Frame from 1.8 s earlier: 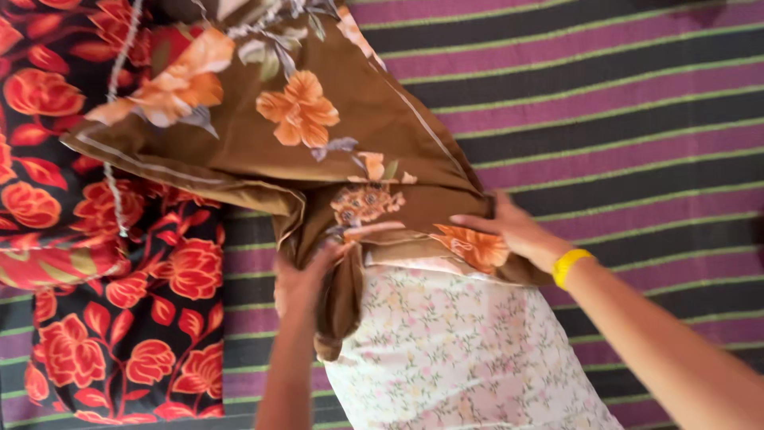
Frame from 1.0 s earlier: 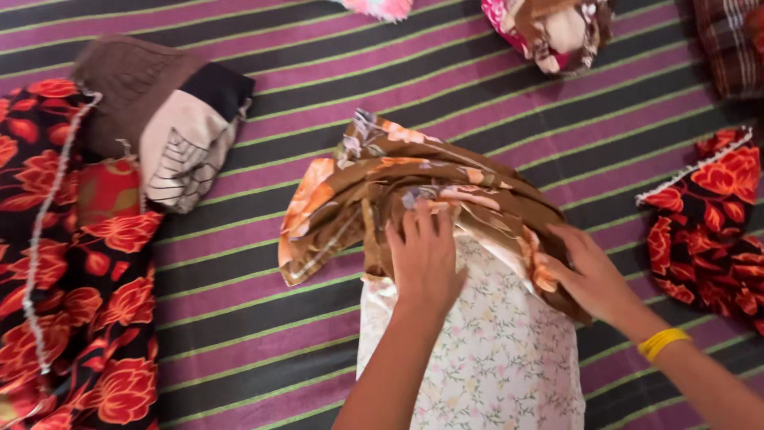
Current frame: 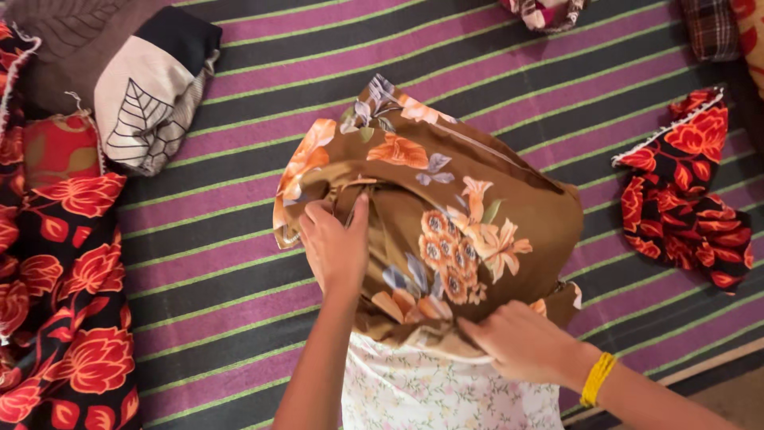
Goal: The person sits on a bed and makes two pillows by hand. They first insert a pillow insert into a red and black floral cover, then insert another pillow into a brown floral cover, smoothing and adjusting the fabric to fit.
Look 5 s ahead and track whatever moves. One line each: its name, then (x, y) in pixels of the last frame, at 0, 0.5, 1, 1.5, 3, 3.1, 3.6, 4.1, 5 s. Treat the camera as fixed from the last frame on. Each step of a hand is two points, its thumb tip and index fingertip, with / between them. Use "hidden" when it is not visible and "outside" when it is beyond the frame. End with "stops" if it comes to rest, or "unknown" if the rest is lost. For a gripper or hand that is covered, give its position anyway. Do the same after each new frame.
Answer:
brown floral pillow cover: (442, 221) (418, 201) (420, 201) (426, 139) (424, 139) (423, 136) (416, 138) (422, 151) (437, 181)
left hand: (366, 202)/(329, 209) (360, 179)/(336, 185) (310, 170)/(294, 176) outside (401, 263)/(406, 234) (396, 247)/(402, 226) (393, 193)/(398, 179) (328, 209)/(331, 194) (373, 302)/(380, 272)
right hand: (493, 350)/(469, 324) (466, 149)/(458, 157) (453, 140)/(455, 139) (568, 60)/(575, 41) (489, 283)/(496, 224) (488, 254)/(480, 208) (475, 240)/(475, 209) (531, 248)/(520, 229) (563, 356)/(547, 314)

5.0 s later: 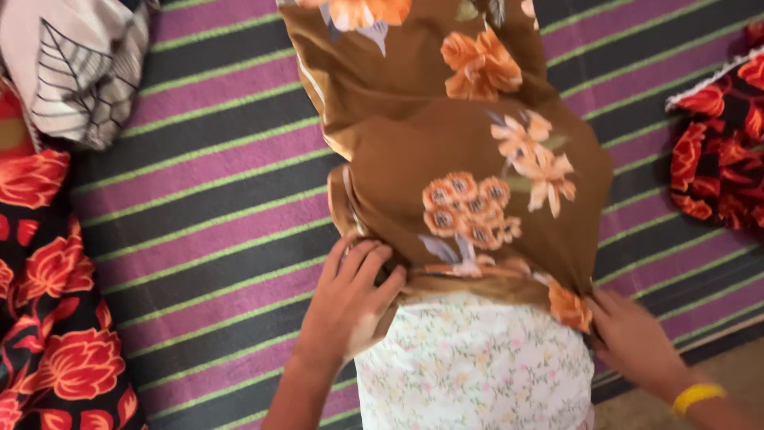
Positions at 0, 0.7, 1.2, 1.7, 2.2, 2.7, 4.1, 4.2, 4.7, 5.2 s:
brown floral pillow cover: (460, 149) (451, 196) (475, 194) (521, 15) (358, 138) (362, 124) (385, 150) (397, 158) (390, 157) (399, 170)
white floral pillow: (475, 358) (475, 358) outside outside (560, 302) (559, 283) (600, 306) (600, 290) (581, 284) (612, 328)
left hand: (393, 302)/(401, 269) (396, 361)/(386, 346) (410, 257)/(338, 206) (361, 263)/(380, 235) (366, 278)/(335, 255) (435, 194)/(431, 149) (441, 269)/(440, 244) (467, 281)/(457, 257) (362, 332)/(363, 307) (482, 336)/(472, 311)
right hand: (597, 342)/(582, 297) (575, 359)/(590, 328) (568, 254)/(589, 205) (521, 319)/(557, 178) (484, 288)/(468, 258) (512, 153)/(559, 120) (469, 254)/(483, 201) (476, 244)/(492, 198) (428, 343)/(418, 311) (525, 249)/(499, 218)

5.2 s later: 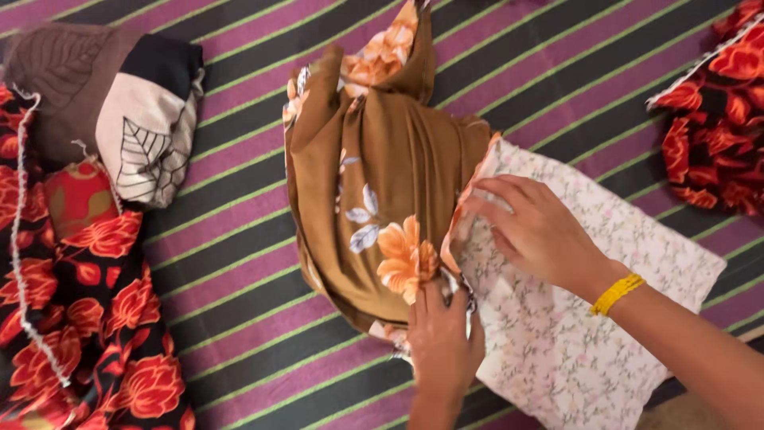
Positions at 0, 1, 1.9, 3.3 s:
brown floral pillow cover: (382, 179) (435, 175) (414, 157) (368, 111)
white floral pillow: (579, 293) (577, 274) (577, 274) (550, 249)
left hand: (474, 316)/(463, 294) (335, 202)/(316, 190) (271, 114)/(271, 121) (476, 96)/(477, 88)
right hand: (500, 233)/(471, 209) (596, 210)/(586, 190) (394, 29)/(394, 19) (531, 190)/(535, 126)

